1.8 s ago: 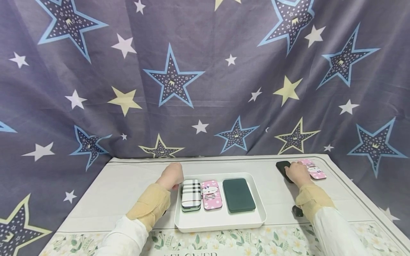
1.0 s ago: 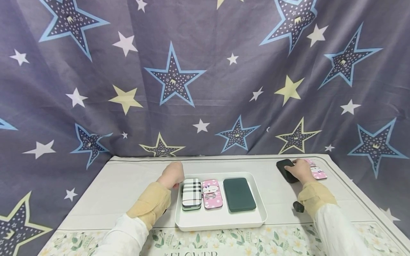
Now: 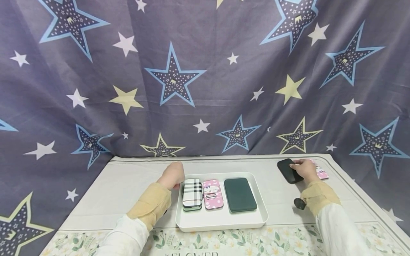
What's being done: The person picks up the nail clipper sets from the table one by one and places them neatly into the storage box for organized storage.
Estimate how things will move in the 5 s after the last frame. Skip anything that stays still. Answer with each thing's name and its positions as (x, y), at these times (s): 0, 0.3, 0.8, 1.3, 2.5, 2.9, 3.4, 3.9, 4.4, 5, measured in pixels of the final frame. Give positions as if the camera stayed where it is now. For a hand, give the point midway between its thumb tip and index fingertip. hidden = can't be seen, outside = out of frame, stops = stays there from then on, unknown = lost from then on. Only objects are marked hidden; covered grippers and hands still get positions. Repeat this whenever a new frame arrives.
black nail clipper case: (290, 171) (290, 171) (290, 169) (291, 168) (282, 150) (276, 145) (269, 144) (259, 145) (246, 152) (232, 161)
right hand: (286, 163) (286, 163) (285, 162) (287, 163) (278, 144) (273, 140) (266, 138) (256, 139) (243, 145) (229, 155)

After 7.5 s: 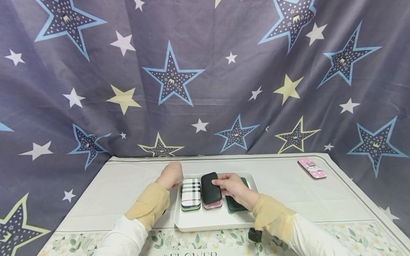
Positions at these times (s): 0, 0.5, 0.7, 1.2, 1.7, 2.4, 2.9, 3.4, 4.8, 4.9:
right hand: (209, 180) (208, 181) (207, 182) (209, 182) (210, 183) (211, 182) (211, 183) (212, 181) (217, 156) (219, 155)

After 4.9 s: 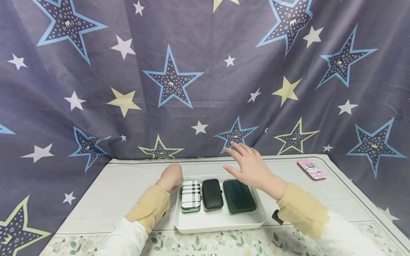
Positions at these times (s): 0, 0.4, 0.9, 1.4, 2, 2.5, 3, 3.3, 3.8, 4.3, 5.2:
right hand: (219, 156) (228, 153) (241, 148) (256, 145) (271, 144) (282, 145) (289, 149) (294, 154) (300, 160) (302, 164) (304, 169)

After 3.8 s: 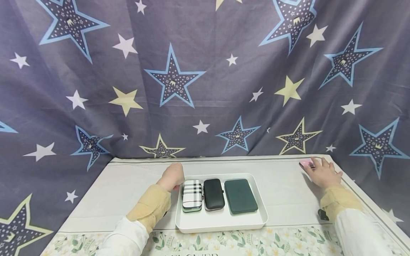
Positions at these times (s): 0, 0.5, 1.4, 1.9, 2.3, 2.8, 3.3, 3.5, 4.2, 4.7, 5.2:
pink cartoon nail clipper case: (309, 165) (309, 166) (309, 167) (310, 168) (310, 169) (310, 171) (309, 171) (309, 169) (303, 158) (296, 145) (286, 138)
right hand: (302, 160) (304, 164) (306, 169) (306, 173) (305, 173) (305, 172) (306, 171) (305, 170) (298, 157) (292, 144) (283, 137)

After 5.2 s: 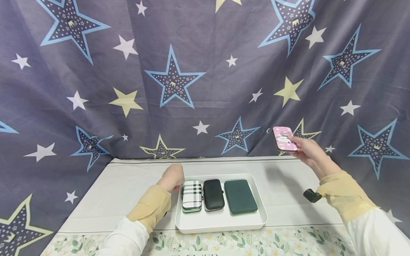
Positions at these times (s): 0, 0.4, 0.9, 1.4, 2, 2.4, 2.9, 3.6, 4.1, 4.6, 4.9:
pink cartoon nail clipper case: (285, 139) (276, 138) (266, 139) (254, 144) (242, 156) (240, 165) (240, 174) (240, 184) (239, 188) stops
right hand: (282, 138) (273, 137) (263, 139) (251, 144) (239, 155) (237, 164) (237, 171) (238, 179) (237, 184) stops

